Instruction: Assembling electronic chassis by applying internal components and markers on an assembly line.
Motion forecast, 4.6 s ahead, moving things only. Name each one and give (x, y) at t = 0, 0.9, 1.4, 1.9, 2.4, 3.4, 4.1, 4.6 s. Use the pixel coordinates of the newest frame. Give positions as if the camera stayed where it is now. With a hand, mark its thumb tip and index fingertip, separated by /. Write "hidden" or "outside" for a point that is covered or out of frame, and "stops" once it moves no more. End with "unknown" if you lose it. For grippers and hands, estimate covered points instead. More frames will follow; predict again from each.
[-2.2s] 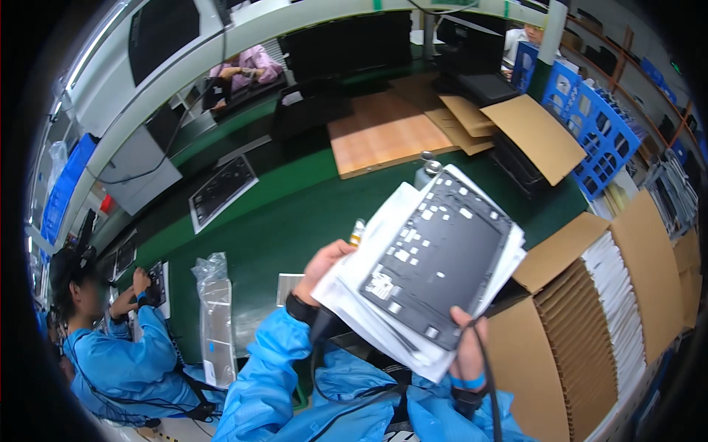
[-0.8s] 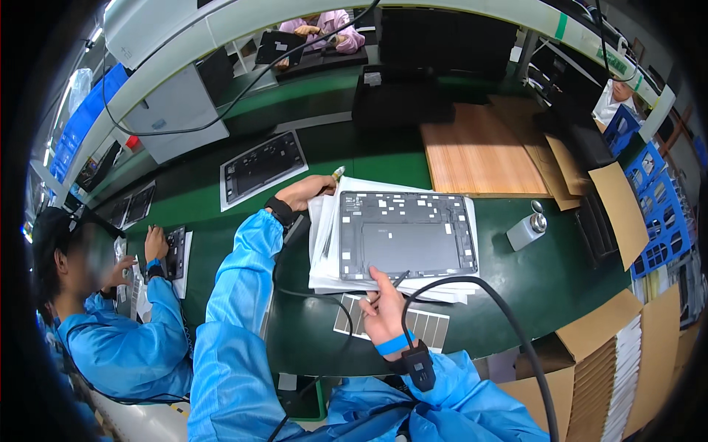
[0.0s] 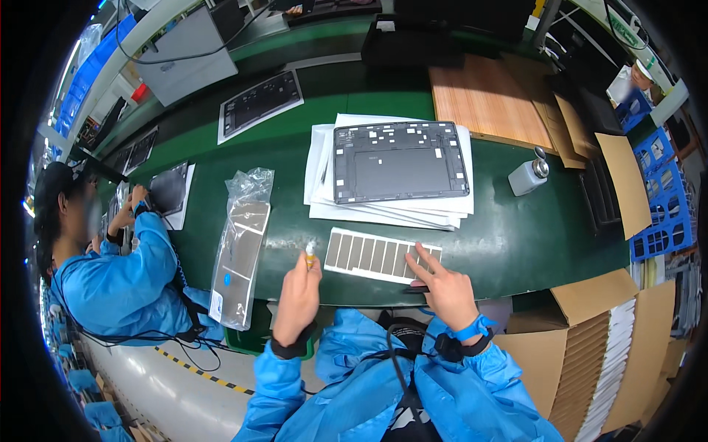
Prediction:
yellow marker with white tip: (310, 257) (288, 207) (394, 219) (372, 154) (365, 150) (335, 313) (367, 302) (371, 303)
black tweezers: (416, 290) (495, 200) (414, 243) (383, 146) (372, 141) (429, 290) (434, 280) (428, 278)
sheet of gray adhesive strips: (383, 256) (400, 261) stops
left hand: (316, 267)/(316, 261) (302, 218)/(306, 220) (397, 249)/(388, 214) (352, 222)/(353, 190) (350, 215)/(354, 190) (339, 301)/(346, 280) (369, 288)/(387, 267) (372, 290)/(389, 267)
right hand: (428, 289)/(415, 258) (477, 185)/(479, 183) (390, 230)/(383, 220) (373, 150)/(388, 154) (366, 150)/(382, 155) (417, 288)/(408, 276) (412, 279)/(416, 270) (410, 277)/(414, 270)

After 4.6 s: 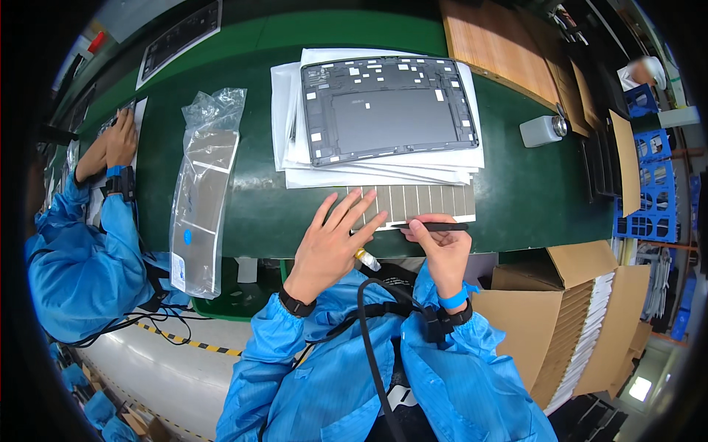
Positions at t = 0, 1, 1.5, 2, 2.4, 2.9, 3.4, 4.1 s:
yellow marker with white tip: (364, 257) (366, 260) (343, 261) (401, 143) (413, 105) (412, 105) (415, 108) (423, 104)
black tweezers: (433, 227) (427, 225) (516, 186) (486, 72) (478, 78) (475, 78) (475, 81) (517, 79)
left hand: (364, 240)/(387, 212) (365, 241)/(387, 213) (341, 244)/(366, 216) (393, 134)/(428, 110) (408, 92)/(428, 80) (407, 94)/(429, 76) (407, 95)/(434, 80) (412, 92)/(439, 78)
right hand: (412, 226)/(415, 216) (408, 221)/(409, 219) (503, 176)/(501, 176) (470, 66)/(469, 68) (463, 72)/(462, 76) (460, 73)/(459, 76) (459, 75)/(459, 79) (501, 72)/(499, 69)

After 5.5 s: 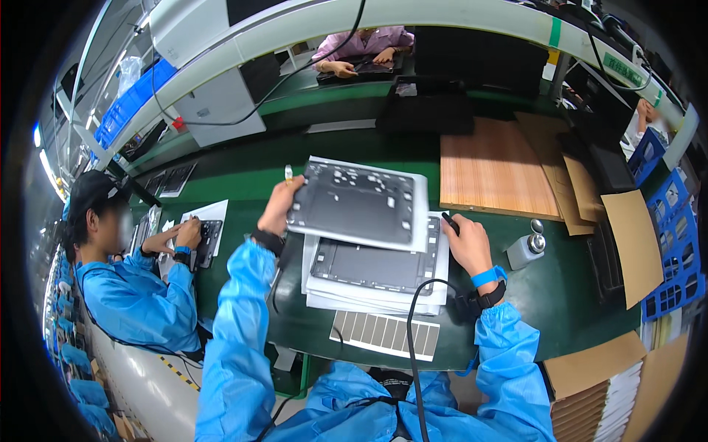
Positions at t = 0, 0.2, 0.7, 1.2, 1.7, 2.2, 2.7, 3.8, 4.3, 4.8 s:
gray tablet chassis with foam sheet: (354, 203) (349, 169) (356, 167) stops
yellow marker with white tip: (289, 175) (298, 153) (279, 171) (339, 290) (379, 215) (367, 214) (368, 220) (319, 322) (297, 352) (345, 369)
black tweezers: (450, 222) (457, 226) (496, 212) (369, 302) (394, 218) (383, 221) (382, 227) (349, 355) (414, 356) (413, 356)
left hand: (302, 178)/(309, 185) (306, 153)/(309, 160) (290, 178)/(292, 176) (336, 301)/(359, 269) (352, 299)/(353, 275) (352, 300)/(352, 278) (351, 302)/(352, 282) (319, 333)/(354, 305) (314, 345)/(327, 342) (349, 367)/(368, 351)
right hand: (444, 223)/(451, 228) (450, 224)/(455, 231) (483, 203)/(479, 208) (344, 306)/(342, 303) (393, 221)/(388, 212) (384, 221)/(371, 209) (388, 226)/(373, 220) (346, 334)/(326, 320) (411, 351)/(410, 339) (404, 344)/(399, 354)

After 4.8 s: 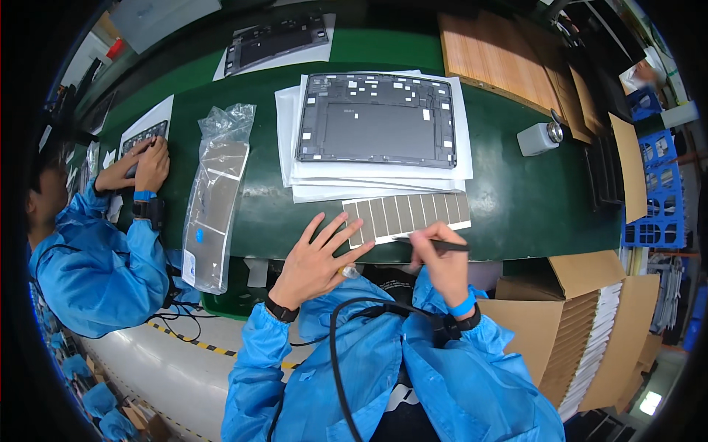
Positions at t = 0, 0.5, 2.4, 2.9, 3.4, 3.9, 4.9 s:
yellow marker with white tip: (347, 271) (349, 276) (350, 274) (351, 274) (352, 274) (344, 275) (372, 258)
black tweezers: (435, 244) (416, 240) (416, 236) (418, 235) (416, 238) (456, 230) (456, 236)
left hand: (350, 268)/(373, 243) (353, 272)/(376, 250) (352, 275)/(378, 248) (353, 275)/(379, 249) (351, 273)/(378, 251) (346, 279)/(374, 253) (403, 254)/(415, 234)
right hand: (425, 230)/(416, 244) (398, 241)/(401, 231) (397, 233)/(399, 232) (400, 232)/(402, 233) (398, 235)/(399, 234) (439, 226)/(438, 224) (452, 232)/(444, 232)

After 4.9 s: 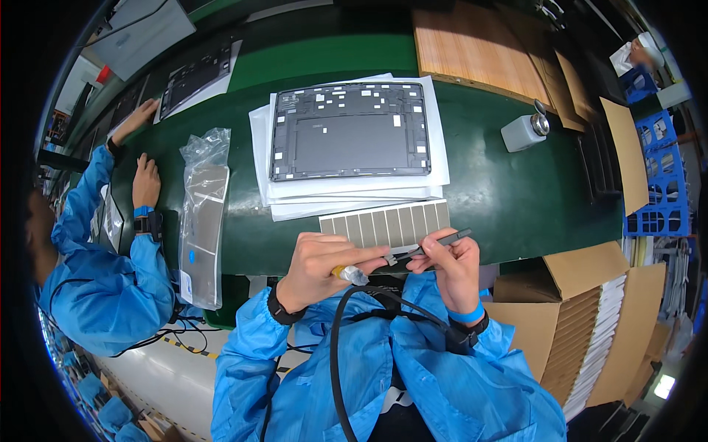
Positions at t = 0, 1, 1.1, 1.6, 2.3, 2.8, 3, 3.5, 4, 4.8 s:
gray tablet chassis with foam sheet: (350, 130) (350, 130) (350, 130) (350, 130) (350, 130) (350, 130) (349, 130) (347, 120) (382, 76) (256, 34)
yellow marker with white tip: (345, 273) (391, 125) (391, 125) (390, 127) (388, 125) (397, 124) (323, 117) (261, 215) (266, 214) (292, 249)
black tweezers: (434, 244) (446, 95) (445, 96) (444, 96) (446, 97) (438, 100) (439, 116) (436, 112) (497, 83) (484, 96)
left hand: (378, 267)/(387, 247) (374, 123)/(395, 114) (374, 120)/(393, 115) (381, 121)/(403, 101) (383, 116)/(404, 97) (392, 118)/(416, 97) (326, 111)/(345, 77) (278, 202)/(277, 167) (279, 204)/(263, 163) (292, 231)/(284, 216)
right hand: (428, 241)/(421, 241) (437, 88)/(436, 96) (434, 89)/(435, 96) (432, 90)/(432, 96) (434, 89)/(433, 98) (438, 105)/(435, 93) (421, 117)/(436, 118) (432, 111)/(442, 108) (474, 79)/(468, 84) (476, 72)/(468, 97)

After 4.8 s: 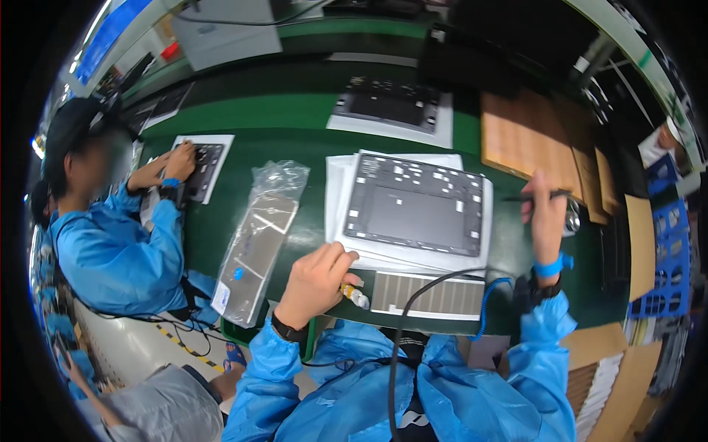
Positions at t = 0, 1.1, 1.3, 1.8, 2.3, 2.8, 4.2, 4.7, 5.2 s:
yellow marker with white tip: (352, 294) (481, 253) (470, 180) (410, 166) (434, 163) (383, 288) (401, 325) (401, 330) (391, 317)
black tweezers: (538, 196) (504, 255) (495, 188) (428, 159) (456, 164) (432, 308) (466, 359) (457, 357) (453, 349)
left hand: (354, 278)/(352, 264) (449, 338)/(445, 331) (414, 262)/(417, 223) (415, 259)/(417, 216) (414, 254)/(412, 207) (424, 302)/(424, 311) (406, 384)/(408, 379) (416, 382)/(404, 386) (407, 377)/(410, 371)
right hand: (536, 174)/(524, 194) (494, 248)/(472, 263) (479, 187)/(480, 192) (416, 164)/(425, 170) (444, 166)/(449, 172) (405, 299)/(402, 293) (462, 355)/(457, 353) (454, 350)/(447, 352) (448, 340)/(442, 343)

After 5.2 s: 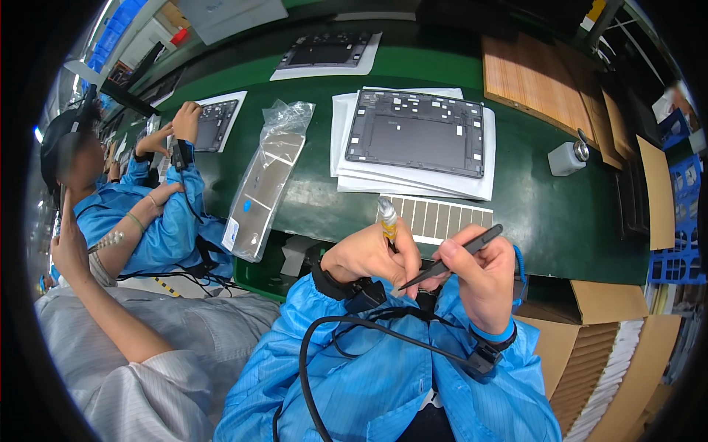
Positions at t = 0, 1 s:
yellow marker with white tip: (388, 225) (436, 158)
black tweezers: (452, 256) (524, 127)
left hand: (406, 296)/(410, 289) (423, 156)/(434, 147)
right hand: (446, 244)/(441, 251) (520, 114)/(515, 122)

